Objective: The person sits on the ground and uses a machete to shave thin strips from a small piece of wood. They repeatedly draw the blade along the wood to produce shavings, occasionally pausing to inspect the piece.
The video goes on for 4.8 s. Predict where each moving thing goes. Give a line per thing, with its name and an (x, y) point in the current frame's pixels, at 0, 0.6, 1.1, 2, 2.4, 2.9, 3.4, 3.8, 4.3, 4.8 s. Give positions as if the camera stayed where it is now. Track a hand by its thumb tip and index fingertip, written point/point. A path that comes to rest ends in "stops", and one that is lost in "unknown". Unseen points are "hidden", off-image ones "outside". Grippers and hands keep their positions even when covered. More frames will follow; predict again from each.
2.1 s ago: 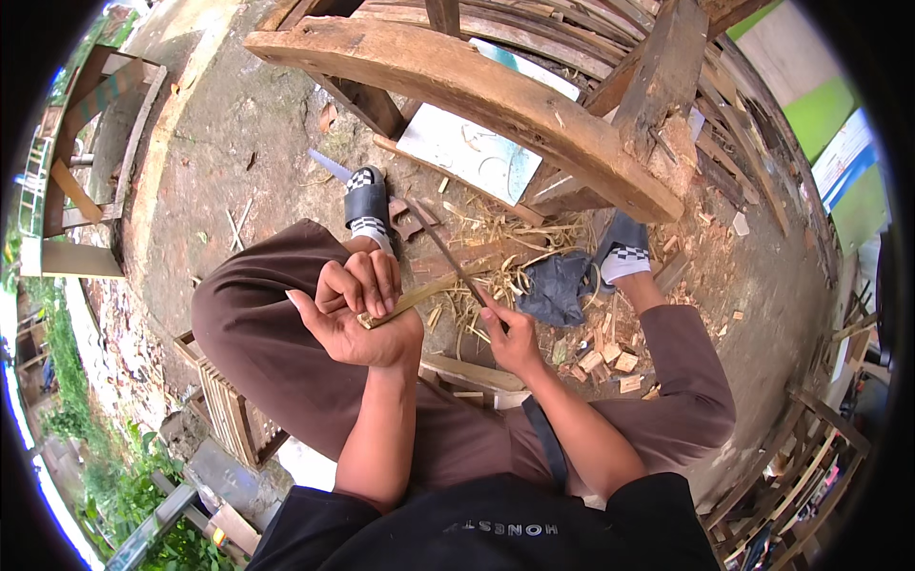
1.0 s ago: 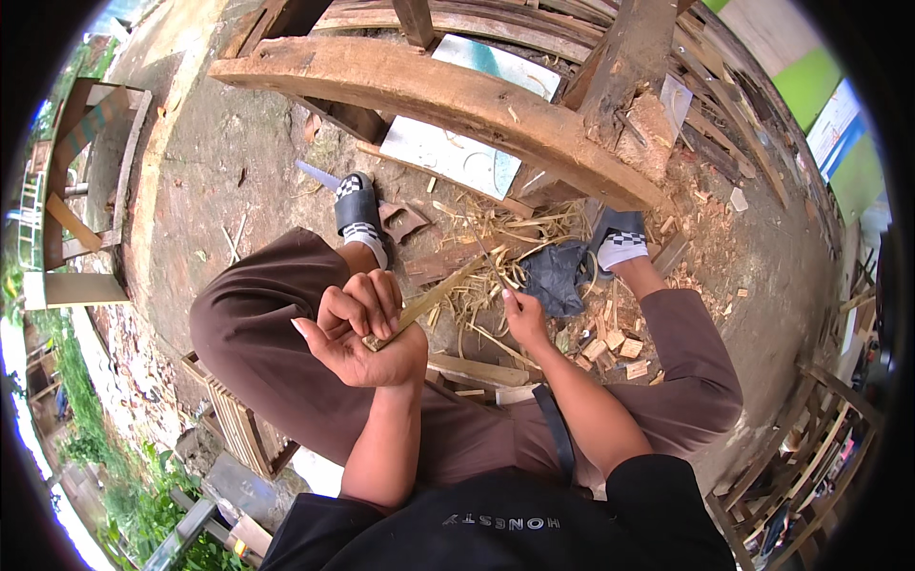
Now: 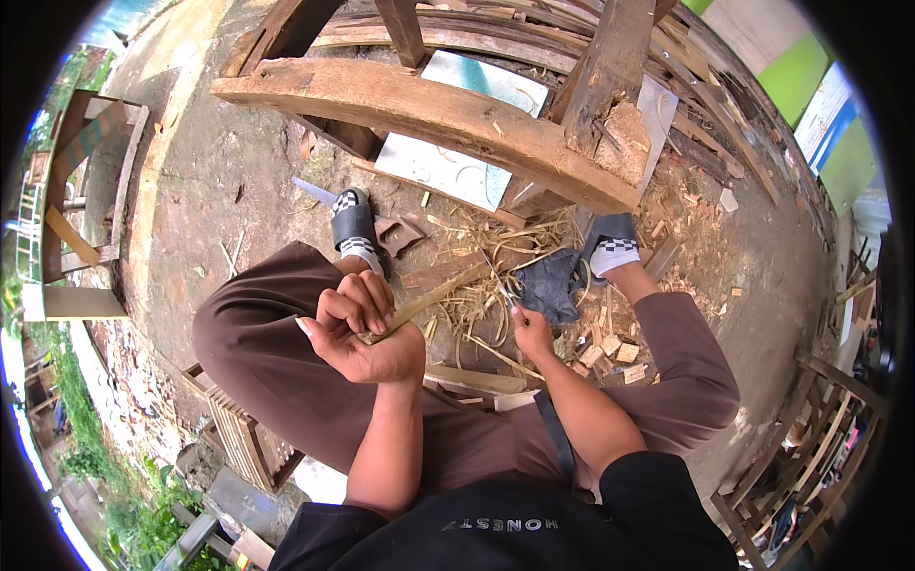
machete with wooden handle: (499, 283) (437, 278) (443, 274) (416, 295) (424, 301) (449, 282) (467, 276) (471, 273) (456, 274) (486, 280)
left hand: (292, 324)/(358, 330) (306, 323)/(370, 336) (310, 326)/(380, 340) (306, 316)/(376, 342) (305, 313)/(376, 339) (297, 311)/(365, 333) (293, 312)/(360, 332) (300, 313)/(368, 334) (311, 315)/(378, 333) (301, 310)/(363, 330)
right hand: (510, 305)/(511, 300) (467, 314)/(461, 293) (471, 310)/(468, 289) (464, 342)/(459, 313) (465, 347)/(459, 318) (476, 320)/(475, 304) (489, 308)/(487, 296) (493, 307)/(492, 296) (489, 315)/(484, 294) (495, 306)/(495, 298)

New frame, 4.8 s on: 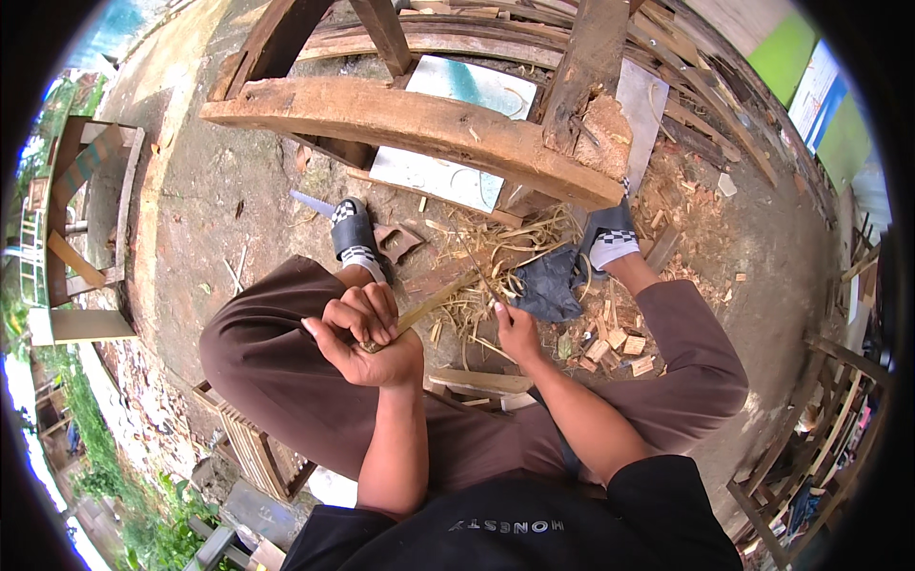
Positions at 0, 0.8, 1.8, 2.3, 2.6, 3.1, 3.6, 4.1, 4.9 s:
machete with wooden handle: (485, 281) (487, 284) (485, 280) (467, 276) (468, 273) (458, 275) (480, 280) (477, 279) (492, 276)
thin pale wooden strip: (429, 304) (422, 296) (422, 297) (415, 295) (412, 297) (416, 297) (418, 297) (420, 294) (410, 299)
left hand: (299, 324)/(360, 339) (288, 312)/(347, 329) (287, 315)/(347, 330) (283, 314)/(339, 327) (284, 315)/(338, 330) (290, 308)/(343, 327) (290, 305)/(342, 329) (295, 309)/(348, 331) (286, 300)/(334, 323)

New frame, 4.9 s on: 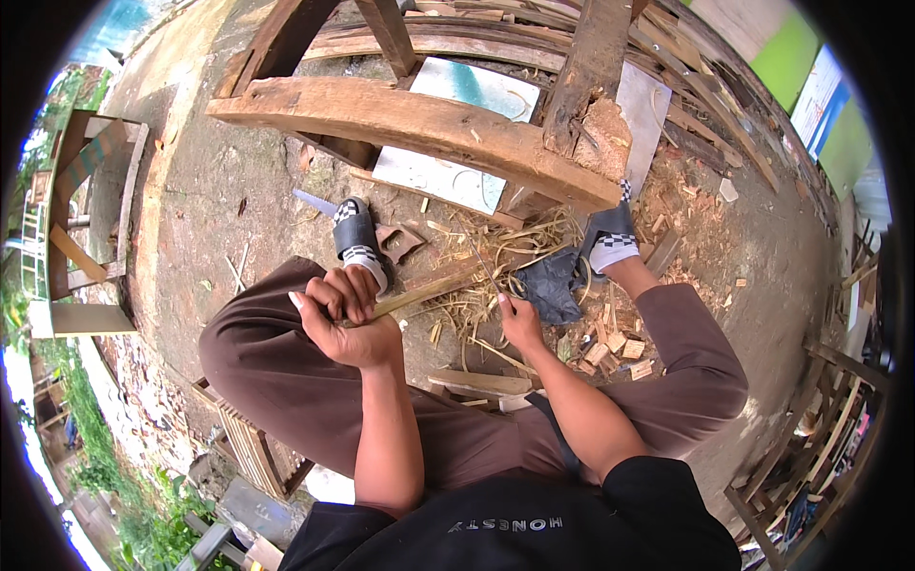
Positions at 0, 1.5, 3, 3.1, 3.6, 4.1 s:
machete with wooden handle: (495, 278) (501, 276) (509, 293) (524, 284) (523, 289) (506, 290)
thin pale wooden strip: (413, 297) (398, 291) (385, 301) (389, 298) (389, 302) (396, 304)
left hand: (289, 294)/(337, 319) (299, 244)/(340, 264) (286, 275)/(327, 289) (286, 272)/(326, 286) (281, 274)/(325, 291) (297, 278)/(341, 303)
right hand: (501, 296)/(502, 302) (535, 309)/(534, 310) (527, 314)/(529, 318) (541, 305)/(542, 310) (541, 306)/(541, 308) (528, 313)/(527, 315)

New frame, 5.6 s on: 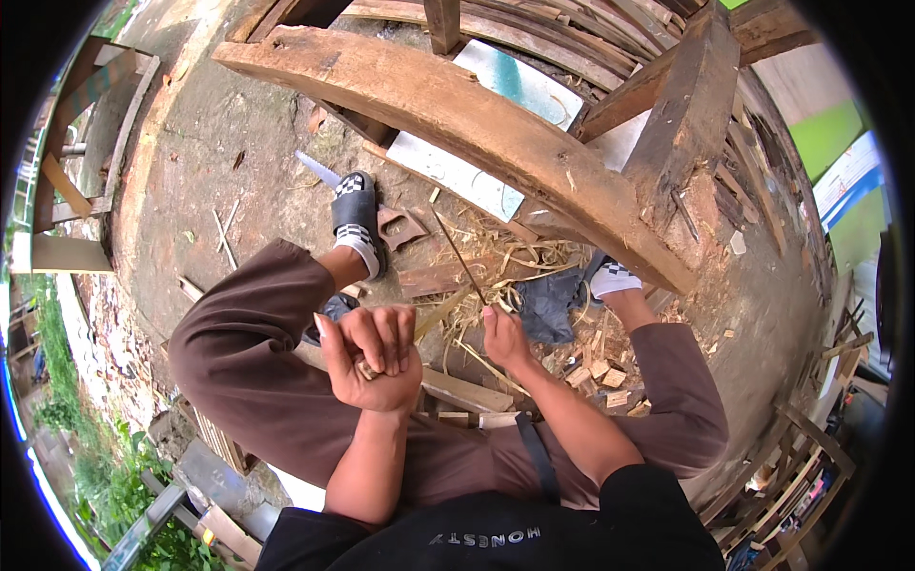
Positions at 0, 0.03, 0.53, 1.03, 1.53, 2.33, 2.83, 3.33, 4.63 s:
machete with wooden handle: (467, 273) (468, 274) (469, 267) (485, 265) (463, 270) (470, 270) (468, 271) (475, 275) (483, 265)
thin pale wooden strip: (435, 315) (436, 318) (439, 313) (440, 315) (447, 320) (450, 320) (455, 321) (456, 322) (463, 318)
left hand: (307, 312)/(371, 368) (311, 315)/(375, 370) (317, 318)/(380, 370) (315, 323)/(383, 371) (328, 332)/(396, 378) (330, 336)/(399, 376) stops

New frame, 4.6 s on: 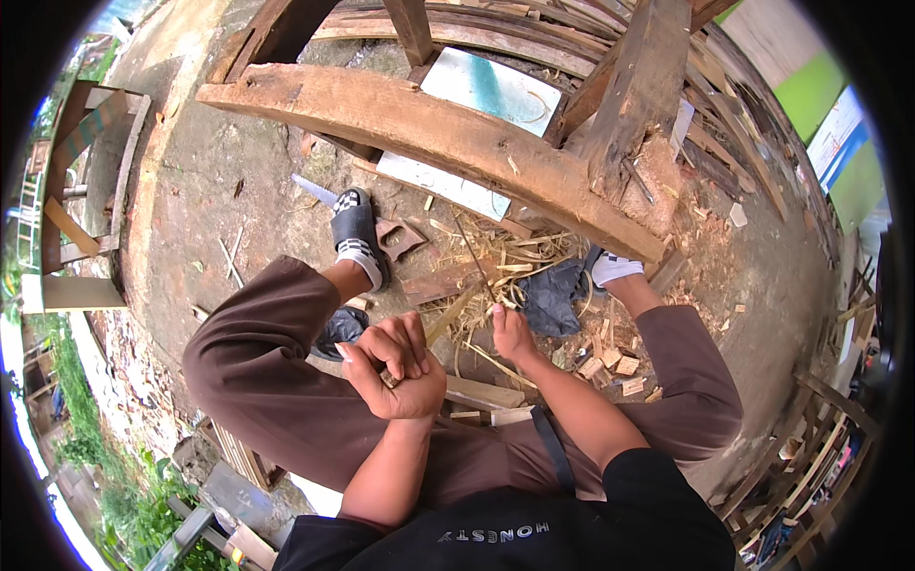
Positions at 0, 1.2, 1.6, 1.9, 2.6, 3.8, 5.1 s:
machete with wooden handle: (479, 271) (467, 273) (489, 279) (501, 287) (721, 247) (716, 208) (583, 250)
thin pale wooden strip: (445, 320) (425, 322) (426, 321) (386, 318) (315, 232) (279, 207) (299, 236)
left hand: (328, 346)/(393, 377) (311, 344)/(366, 359) (308, 340)/(363, 353) (243, 324)/(276, 334) (87, 281)/(110, 302) (140, 230)/(136, 205) (157, 196)/(174, 174)
right hand: (494, 304)/(495, 318) (497, 304)/(499, 314) (518, 309)/(523, 321) (527, 308)/(537, 317) (672, 316)/(661, 325) (629, 265)/(619, 228) (537, 351)/(534, 310)

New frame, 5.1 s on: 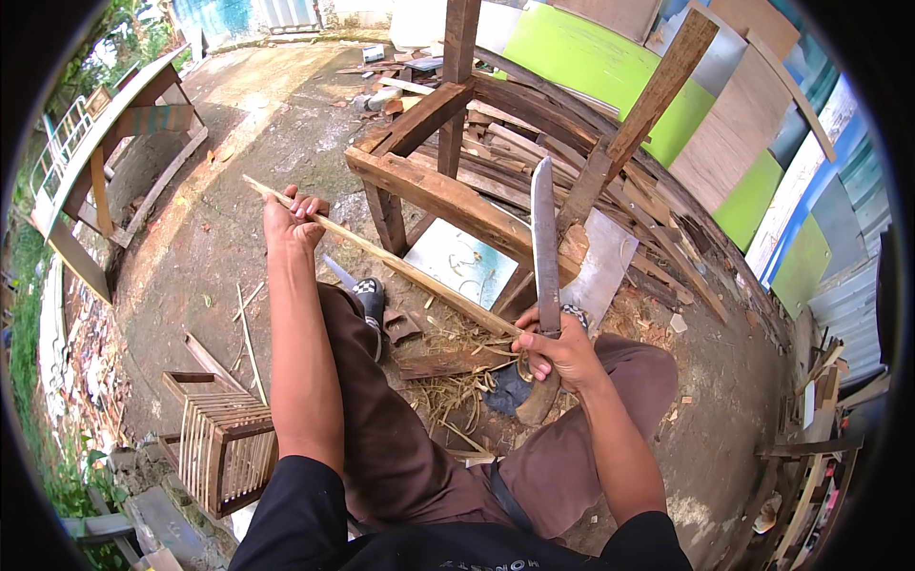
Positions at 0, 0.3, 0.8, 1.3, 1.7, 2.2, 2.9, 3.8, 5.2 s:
machete with wooden handle: (546, 283) (540, 286) (564, 286) (554, 291) (583, 277) (585, 275) (597, 279) (573, 269) (679, 298)
thin pale wooden strip: (386, 257) (393, 248) (386, 246) (378, 253) (369, 242) (421, 245) (415, 239) (415, 223) (660, 292)
left hand: (263, 197)/(291, 189) (265, 194)/(296, 185) (257, 188)/(293, 180) (275, 158)/(309, 176) (247, 195)/(282, 190) (286, 197)/(315, 192) (273, 207)/(306, 193) (373, 143)/(403, 142) (547, 320)/(566, 300)
right hand: (521, 339)/(518, 325) (516, 348)/(519, 341) (532, 340)/(534, 340) (528, 345)/(530, 344) (551, 328)/(548, 321) (543, 319)/(539, 308) (558, 317)/(552, 325) (544, 318)/(535, 309) (678, 295)/(668, 280)

